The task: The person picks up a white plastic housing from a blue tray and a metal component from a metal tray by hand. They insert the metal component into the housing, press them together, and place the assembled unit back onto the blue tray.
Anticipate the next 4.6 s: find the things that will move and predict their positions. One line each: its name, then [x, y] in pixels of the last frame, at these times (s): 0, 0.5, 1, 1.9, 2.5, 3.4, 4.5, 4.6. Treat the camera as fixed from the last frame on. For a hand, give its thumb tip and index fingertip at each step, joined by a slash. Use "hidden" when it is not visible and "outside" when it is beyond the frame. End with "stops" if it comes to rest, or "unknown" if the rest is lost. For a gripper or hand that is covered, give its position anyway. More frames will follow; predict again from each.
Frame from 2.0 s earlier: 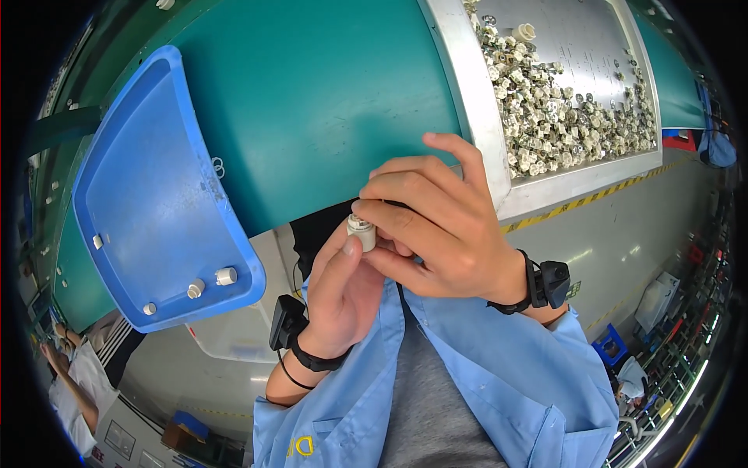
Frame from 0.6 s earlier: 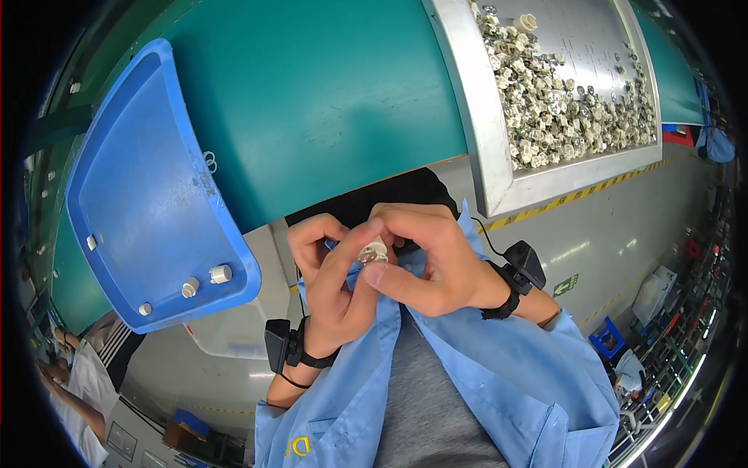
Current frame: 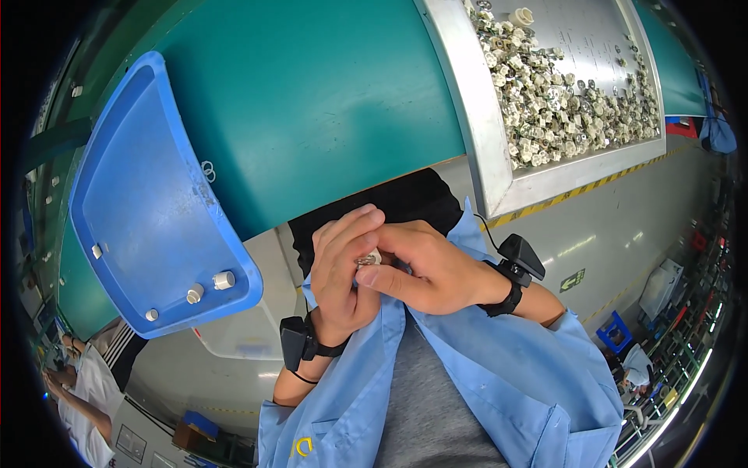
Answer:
white plastic housing with metal insert: [368, 257] [351, 264] [371, 291] [353, 212] [354, 212] [390, 308] outside outside
left hand: [375, 258]/[373, 234] [330, 272]/[381, 249] [343, 295]/[404, 283] [340, 216]/[378, 215] [341, 210]/[376, 212] [376, 306]/[410, 288] [346, 336]/[387, 271] [329, 334]/[372, 266]
right hand: [363, 289]/[359, 262] [390, 281]/[381, 249] [373, 311]/[374, 257] [362, 227]/[369, 195] [360, 226]/[369, 196] [389, 311]/[380, 289] outside outside

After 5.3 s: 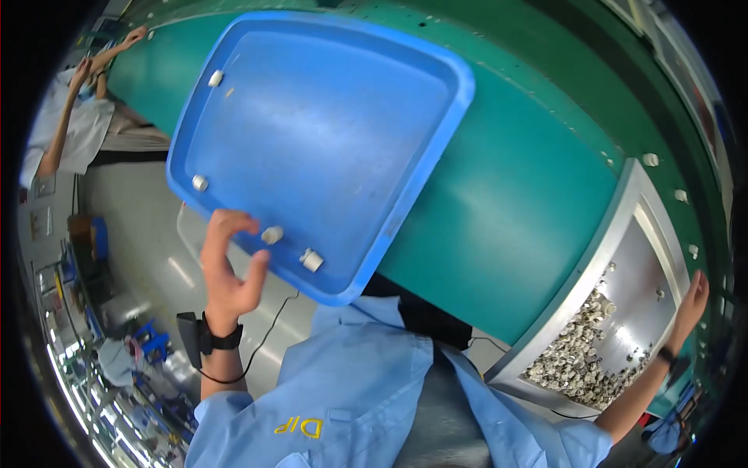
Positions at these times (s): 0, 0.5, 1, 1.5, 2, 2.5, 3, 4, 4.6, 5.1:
white cylindrical plastic housing: [272, 235] [277, 226] [318, 237] [504, 367] [478, 347] [469, 347] [469, 333] [450, 337] [452, 355] [449, 357]
small metal component: hidden hidden [612, 374] [542, 395] [502, 361] [486, 367] [496, 351] [489, 366] [479, 364] [474, 367]
left hand: [270, 252]/[255, 222] [277, 237]/[273, 220] [323, 247]/[333, 246] [514, 384]/[522, 381] [490, 360]/[504, 352] [473, 360]/[480, 355] [477, 355]/[486, 350] [445, 350]/[470, 335] [471, 363]/[481, 356] [463, 366]/[466, 364]
right hand: [698, 276]/[699, 273] [592, 362]/[596, 359] [613, 357]/[617, 353] [563, 394]/[566, 388] [510, 381]/[521, 380] [494, 378]/[502, 373] [495, 364]/[504, 360] [489, 375]/[495, 366] [480, 378]/[487, 369] [475, 378]/[493, 376]

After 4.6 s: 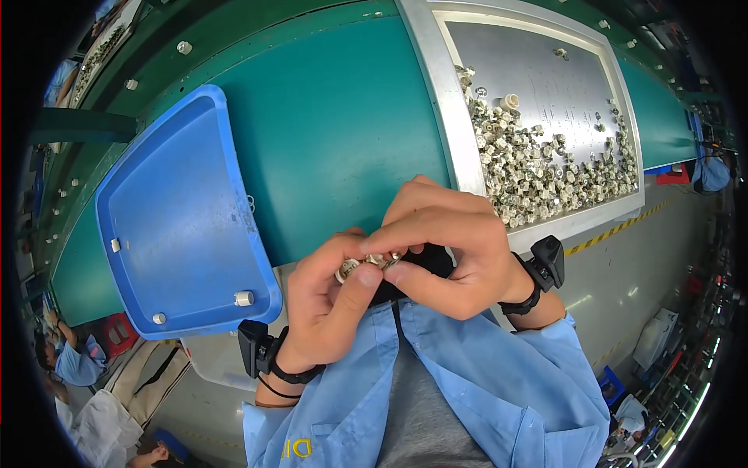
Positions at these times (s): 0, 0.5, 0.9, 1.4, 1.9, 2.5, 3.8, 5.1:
white cylindrical plastic housing: [348, 271] [346, 275] [346, 277] [350, 276] [354, 273] [343, 258] [366, 244] [400, 316]
small metal component: [380, 259] [373, 264] [378, 267] [378, 263] [383, 264] [373, 254] [372, 233] [406, 311]
left hand: [372, 265]/[386, 251] [361, 273]/[379, 269] [362, 275]/[375, 276] [373, 273]/[383, 277] [380, 274]/[386, 277] [354, 275]/[342, 239] [381, 263]/[356, 226] [393, 321]/[413, 328]
right hand: [398, 270]/[375, 255] [385, 273]/[384, 256] [391, 290]/[374, 262] [392, 276]/[393, 258] [393, 272]/[381, 257] [384, 257]/[373, 237] [382, 251]/[375, 214] [422, 313]/[410, 298]

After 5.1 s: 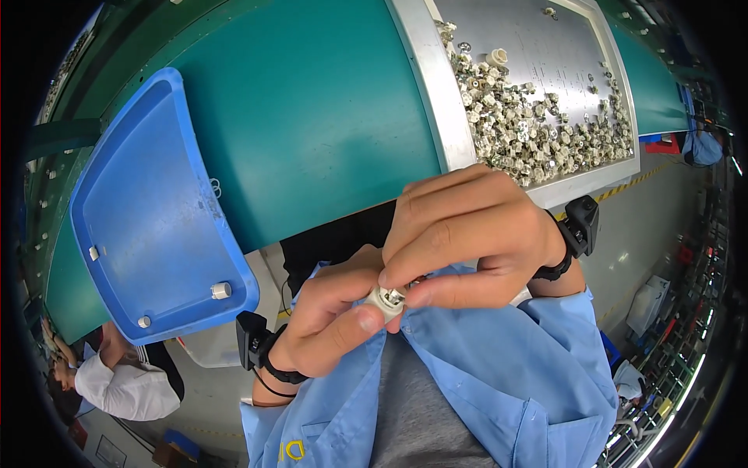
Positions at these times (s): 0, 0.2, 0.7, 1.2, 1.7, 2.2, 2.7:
white cylindrical plastic housing: [385, 303] [389, 300] [386, 287] [372, 255] [356, 242] [357, 247] [363, 259]
small metal component: [392, 296] [397, 295] [390, 280] [373, 245] [355, 233] [355, 240] [359, 250]
left hand: [376, 310]/[402, 313] [389, 315]/[405, 313] [388, 306]/[400, 301] [386, 268]/[382, 257] [357, 248]/[374, 227] [355, 253]/[384, 242] [358, 258]/[384, 238]
right hand: [410, 298]/[394, 282] [410, 304]/[399, 282] [408, 300]/[387, 267] [379, 257]/[373, 221] [360, 247]/[357, 215] [362, 248]/[361, 221] [363, 261]/[355, 235]

